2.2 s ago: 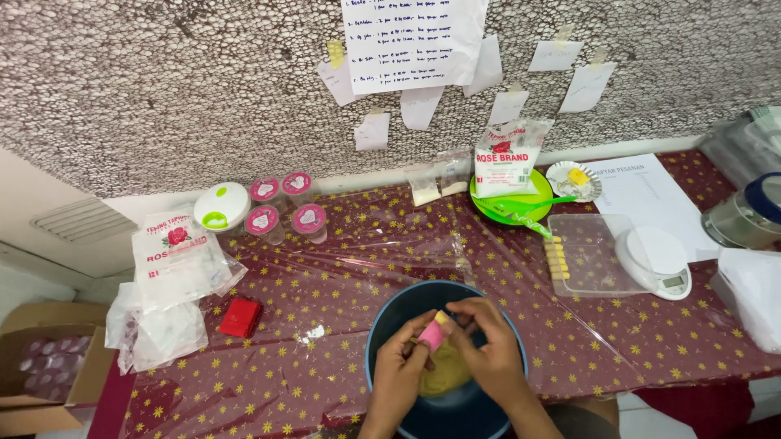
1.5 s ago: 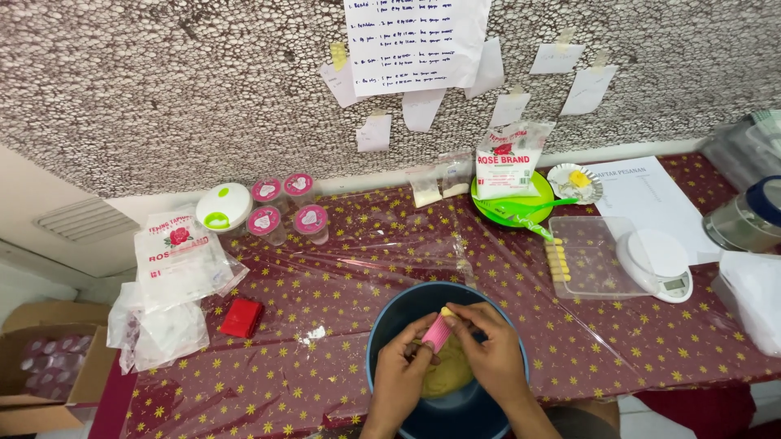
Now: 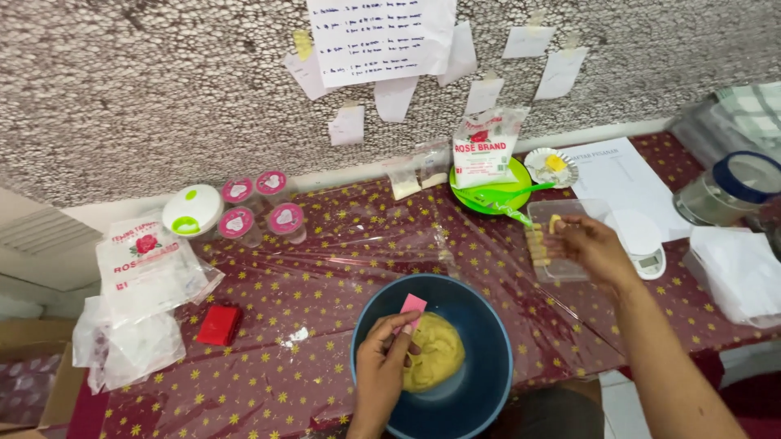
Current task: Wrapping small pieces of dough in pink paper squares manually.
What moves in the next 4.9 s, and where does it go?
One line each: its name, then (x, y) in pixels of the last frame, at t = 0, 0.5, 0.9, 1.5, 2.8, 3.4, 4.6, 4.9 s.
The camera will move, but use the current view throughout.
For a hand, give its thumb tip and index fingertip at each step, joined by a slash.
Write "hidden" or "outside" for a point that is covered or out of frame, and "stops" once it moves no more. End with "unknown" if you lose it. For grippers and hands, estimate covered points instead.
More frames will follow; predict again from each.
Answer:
small rolled yellow dough piece: (555, 223) (548, 264) (547, 266) stops
right hand: (558, 227)/(554, 223) (555, 268)/(549, 265) (554, 268)/(548, 269) (559, 238)/(558, 228) (421, 354)/(431, 344) (460, 353)/(426, 346) (449, 327)/(431, 317) (432, 317)/(429, 308)

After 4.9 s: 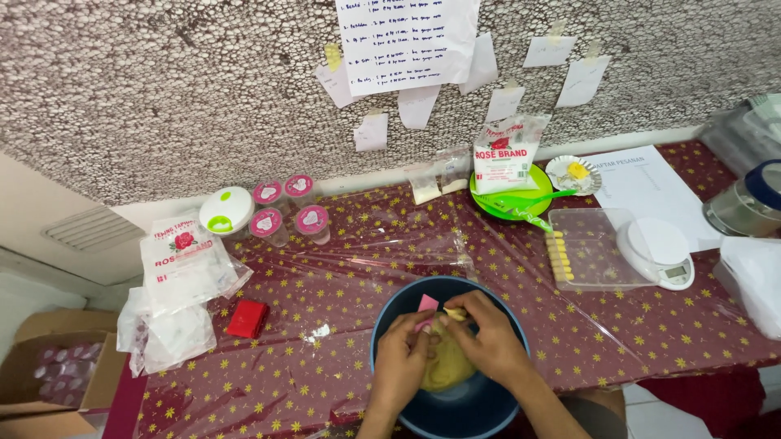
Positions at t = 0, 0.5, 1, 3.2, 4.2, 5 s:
pink paper square: (427, 310) (406, 305) (400, 297) hidden (411, 317) (441, 310)
left hand: (426, 328)/(438, 312) (412, 317)/(415, 311) (404, 309)/(416, 295) (425, 333)/(438, 298) (400, 334)/(427, 305) (419, 353)/(421, 276)
right hand: (451, 318)/(447, 310) (449, 316)/(448, 304) (449, 324)/(447, 307) outside/(402, 394) (413, 413)/(368, 353) (428, 422)/(396, 329)

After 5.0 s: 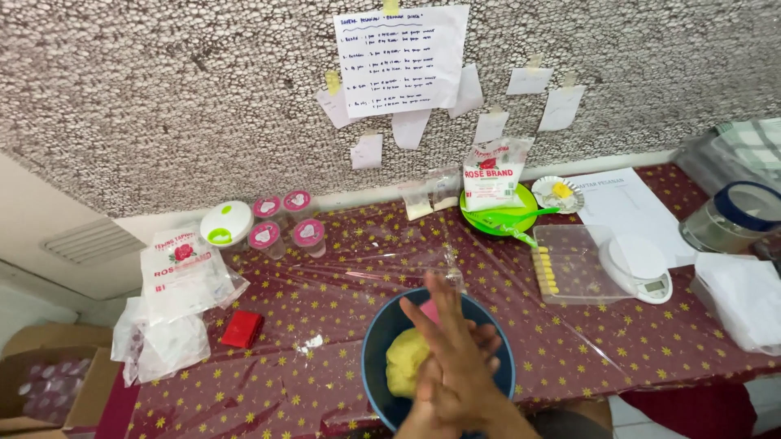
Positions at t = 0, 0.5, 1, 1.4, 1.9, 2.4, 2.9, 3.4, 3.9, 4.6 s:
pink paper square: (431, 313) (421, 309) (433, 323) (424, 319) (409, 322) (421, 321) (405, 321) (389, 321) hidden hidden
left hand: (410, 354)/(412, 282) (410, 320)/(455, 305) (416, 335)/(424, 304) (418, 328)/(449, 313) (419, 338)/(441, 319) (413, 318)/(450, 311) (399, 360)/(395, 322) (397, 318)/(417, 303) (408, 345)/(434, 318) (407, 383)/(414, 327)
right hand: (417, 414)/(388, 330) (412, 433)/(381, 334) (411, 430)/(368, 342) (413, 438)/(361, 354) (396, 430)/(353, 362) (400, 419)/(355, 351) outside/(340, 382) (387, 406)/(348, 370) (391, 433)/(354, 371) (446, 383)/(402, 329)

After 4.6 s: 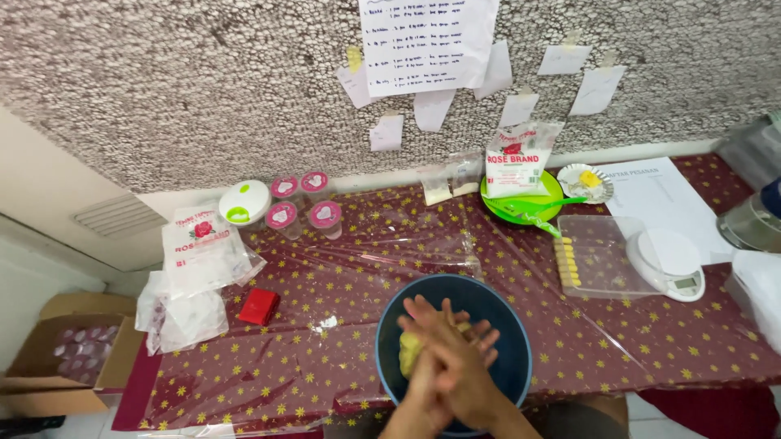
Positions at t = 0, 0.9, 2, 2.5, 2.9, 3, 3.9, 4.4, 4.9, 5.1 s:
pink paper square: hidden (430, 304) (448, 310) (454, 322) (458, 328) (458, 327) (463, 321) (441, 333) stops
small soft yellow dough piece: hidden (446, 305) (443, 324) (445, 325) (450, 329) (447, 328) stops
left hand: (416, 367)/(426, 312) (433, 317)/(434, 322) (439, 320)/(448, 339) (442, 321)/(454, 325) (443, 326)/(455, 327) (441, 326)/(452, 330) (438, 323)/(454, 317) (451, 335)/(457, 325) (442, 327)/(445, 330) (444, 328)/(443, 334)
right hand: (458, 370)/(414, 313) (446, 316)/(446, 300) (447, 328)/(442, 318) (440, 336)/(434, 312) (438, 337)/(434, 321) (442, 334)/(433, 314) (446, 324)/(439, 314) (449, 321)/(444, 316) (446, 332)/(442, 309) (448, 325)/(440, 312)

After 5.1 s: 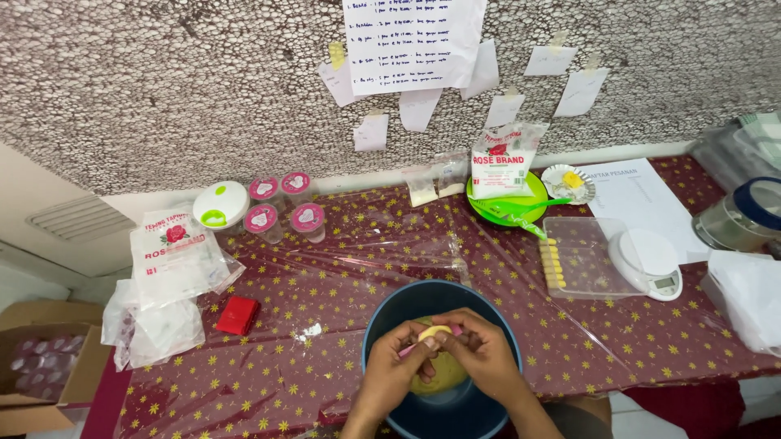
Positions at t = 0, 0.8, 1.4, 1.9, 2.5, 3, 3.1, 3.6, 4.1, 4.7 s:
left hand: (434, 339)/(434, 345) (434, 335)/(437, 335) (435, 340)/(437, 328) (438, 344)/(438, 330) (438, 342)/(441, 330) (434, 341)/(435, 338) (437, 341)/(435, 339) (437, 342)/(425, 346) (439, 344)/(440, 333) (437, 342)/(433, 341)

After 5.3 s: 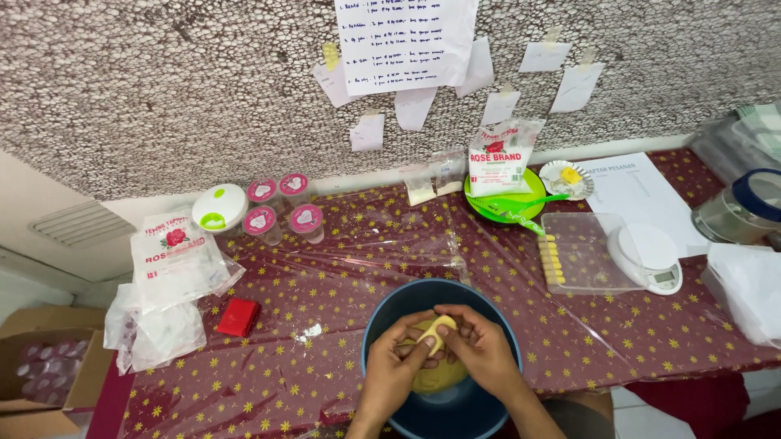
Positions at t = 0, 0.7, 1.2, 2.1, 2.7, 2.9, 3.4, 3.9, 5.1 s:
right hand: (439, 329)/(434, 312) (439, 339)/(432, 309) (441, 333)/(432, 313) (446, 322)/(441, 325) (442, 333)/(437, 310) (442, 331)/(438, 312) (443, 325)/(438, 321) (445, 322)/(442, 330) (448, 320)/(449, 333)

